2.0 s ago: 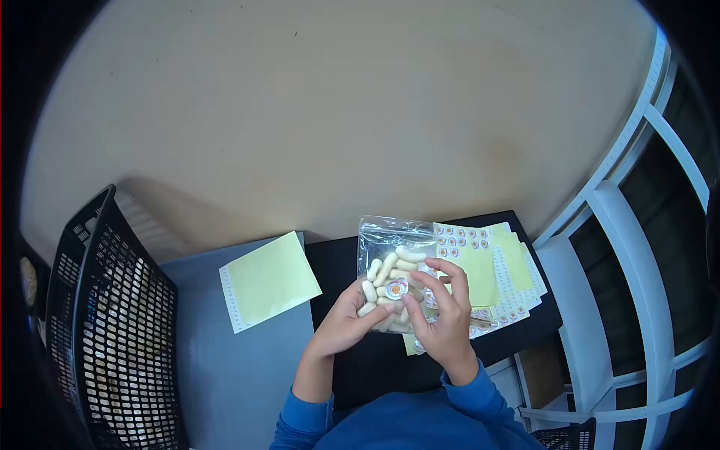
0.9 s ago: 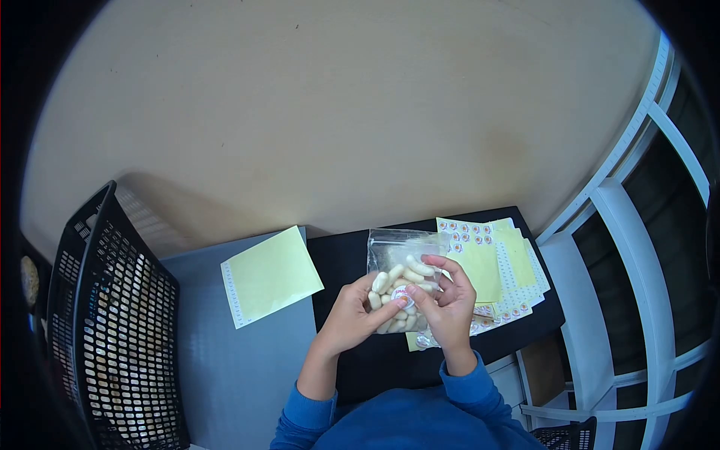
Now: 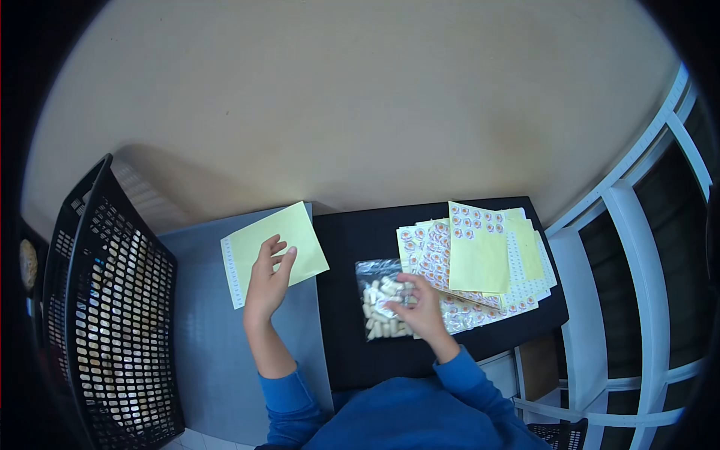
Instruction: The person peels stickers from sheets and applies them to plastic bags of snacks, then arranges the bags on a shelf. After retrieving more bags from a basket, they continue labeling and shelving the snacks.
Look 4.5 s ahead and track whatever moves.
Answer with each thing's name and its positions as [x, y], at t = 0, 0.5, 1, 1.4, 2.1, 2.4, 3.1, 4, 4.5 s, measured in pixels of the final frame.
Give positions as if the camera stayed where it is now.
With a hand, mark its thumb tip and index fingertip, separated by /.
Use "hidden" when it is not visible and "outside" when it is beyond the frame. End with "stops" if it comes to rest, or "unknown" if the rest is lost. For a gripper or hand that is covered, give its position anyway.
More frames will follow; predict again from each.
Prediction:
yellow sheet of small white labels: [273, 252] [269, 254] [294, 274] [346, 245] [352, 231] [336, 239] [356, 231] [261, 267] [265, 265]
left hand: [293, 249]/[279, 235] [260, 294]/[224, 287] [268, 307]/[236, 277] [276, 250]/[277, 242] [356, 253]/[353, 232] [352, 259]/[357, 239] [358, 256]/[361, 232] [222, 292]/[217, 289] [289, 242]/[270, 224]
right hand: [387, 304]/[398, 279] [387, 304]/[388, 284] [339, 295]/[354, 270] [398, 259]/[404, 231] [442, 259]/[451, 242] [404, 275]/[408, 254] [407, 282]/[410, 277] [407, 276]/[422, 236] [402, 268]/[404, 233]

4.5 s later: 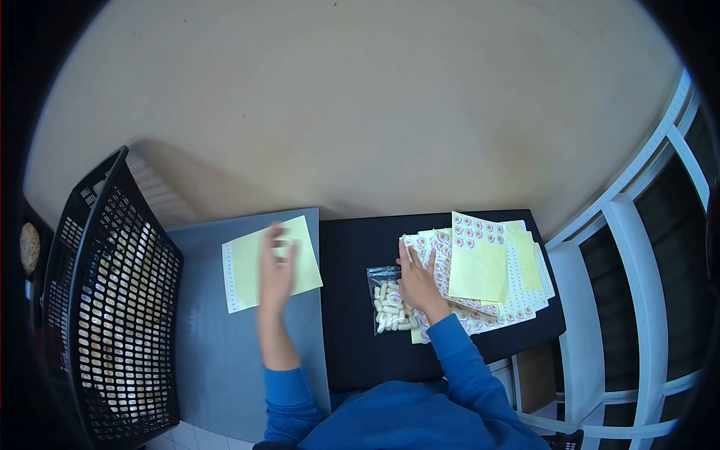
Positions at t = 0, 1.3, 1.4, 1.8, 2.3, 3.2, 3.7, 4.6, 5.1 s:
clear bag of snacks: [390, 303] [436, 272] [436, 272] [438, 271] [425, 280] [446, 317] [521, 406] outside hidden
small white label sticker: hidden [413, 267] [412, 268] [412, 267] [403, 267] [426, 285] [513, 377] hidden hidden
left hand: [297, 242]/[279, 224] [418, 275]/[425, 258] [418, 275]/[423, 258] [417, 277]/[423, 263] [405, 268]/[416, 269] [413, 276]/[434, 283] [507, 364]/[514, 374] outside outside
right hand: [404, 274]/[407, 240] [423, 271]/[423, 267] [422, 271]/[421, 267] [417, 271]/[421, 267] [424, 270]/[440, 270] [436, 330]/[465, 289] [503, 418]/[542, 386] outside outside

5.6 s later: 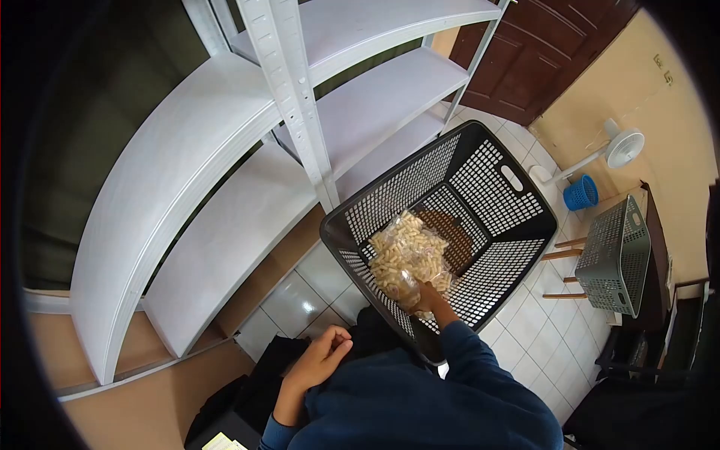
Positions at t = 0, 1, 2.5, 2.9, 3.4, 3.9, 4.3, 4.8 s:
clear bag of snacks: [398, 286] [353, 293] [277, 345] [335, 354] [168, 303] [98, 321] [88, 321] [80, 310]
clear bag of snacks: hidden hidden [270, 319] [357, 309] [238, 226] [94, 283] [88, 290] [79, 300]
left hand: [349, 345]/[349, 342] [362, 325]/[347, 277] [248, 361]/[265, 322] [310, 349]/[327, 329] [147, 345]/[133, 326] [85, 344]/[77, 346] [87, 339]/[79, 332] [79, 332]/[70, 326]
right hand: [410, 310]/[416, 280] [385, 294]/[384, 288] [265, 333]/[253, 314] [364, 317]/[353, 301] [236, 269]/[243, 216] [94, 313]/[82, 278] [91, 312]/[77, 292] [81, 319]/[73, 309]

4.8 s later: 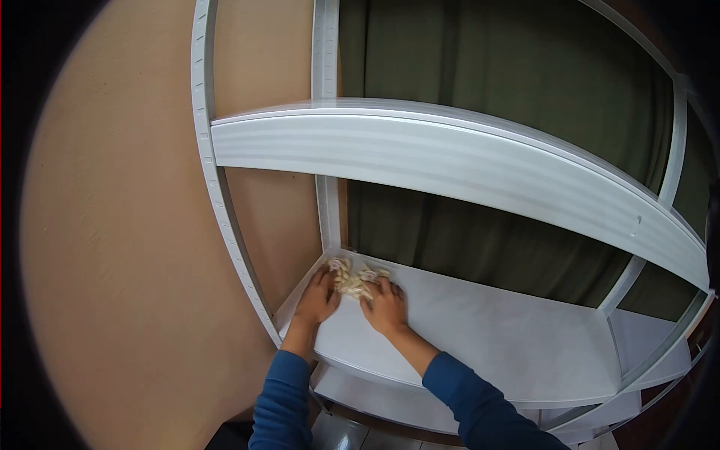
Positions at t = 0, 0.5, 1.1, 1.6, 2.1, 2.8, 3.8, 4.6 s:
clear bag of snacks: hidden hidden hidden hidden hidden hidden [527, 375] [416, 284]
clear bag of snacks: hidden hidden hidden hidden hidden outside [469, 413] [365, 365]
clear bag of snacks: hidden hidden hidden hidden hidden hidden [472, 389] [353, 340]
left hand: [336, 291]/[331, 269] [337, 289]/[336, 267] [362, 300]/[374, 284] [421, 372]/[428, 360] outside outside [454, 414]/[471, 365] [344, 373]/[347, 341]
right hand: [362, 300]/[366, 284] [367, 302]/[371, 281] [497, 392]/[500, 378] outside outside outside [504, 416]/[505, 407] [404, 300]/[404, 299]

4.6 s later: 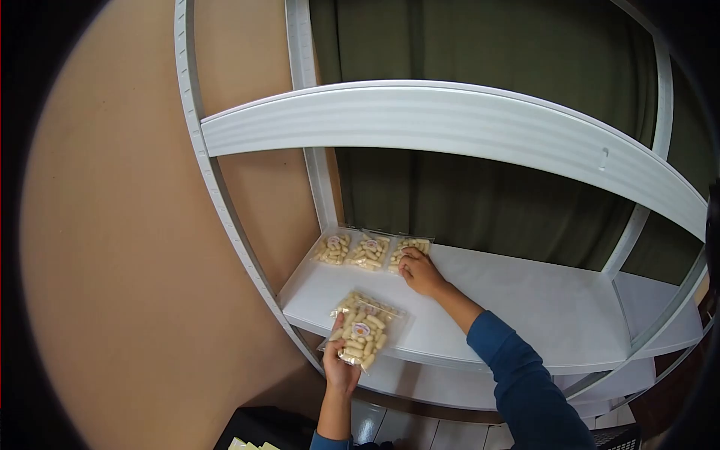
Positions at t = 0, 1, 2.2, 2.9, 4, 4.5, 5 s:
clear bag of snacks: [363, 333] [325, 311] [307, 283] [307, 287] [303, 292] stops
clear bag of snacks: [351, 309] [404, 303] [347, 304] stops
left hand: [343, 341]/[346, 312] [311, 319]/[295, 307] [318, 304]/[311, 291] [323, 309]/[325, 296] [421, 356]/[421, 334] [432, 384]/[422, 362] outside/[519, 440]
right hand: [401, 271]/[401, 269] [421, 292]/[415, 275] [345, 320]/[343, 304] [362, 270]/[363, 254] [398, 271]/[410, 250] [593, 405]/[597, 405] outside

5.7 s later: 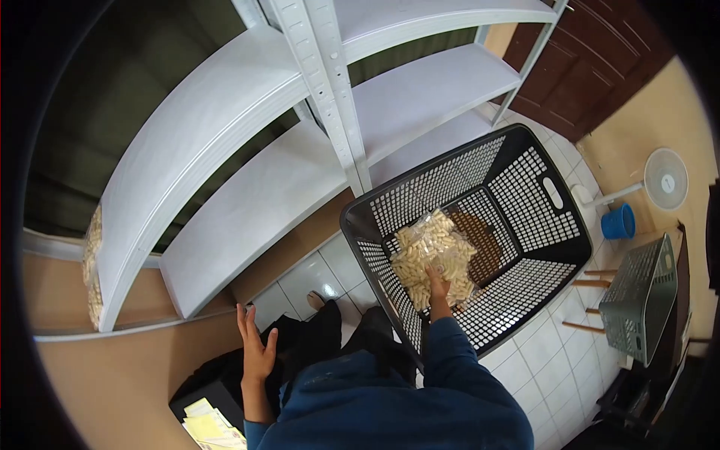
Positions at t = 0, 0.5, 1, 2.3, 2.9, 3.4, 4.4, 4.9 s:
clear bag of snacks: [450, 283] [486, 259] [184, 201] [106, 205] stops
clear bag of snacks: [421, 268] [442, 260] [170, 267] [91, 281] [100, 279] stops
bunch of clear snack bags: hidden hidden hidden hidden hidden [444, 281] [439, 282] [433, 245]
left hand: [273, 331]/[253, 307] [300, 319]/[282, 285] [180, 307]/[161, 305] [100, 283]/[86, 272] [160, 241]/[133, 230] [165, 239]/[134, 227] [166, 239]/[136, 225] [233, 263]/[197, 222]
right hand: [427, 268]/[444, 273] [470, 270]/[477, 265] [163, 269]/[164, 230] [99, 227]/[90, 207] [486, 257]/[494, 258] [456, 274]/[481, 273] [433, 295]/[445, 290] [462, 274]/[455, 249]

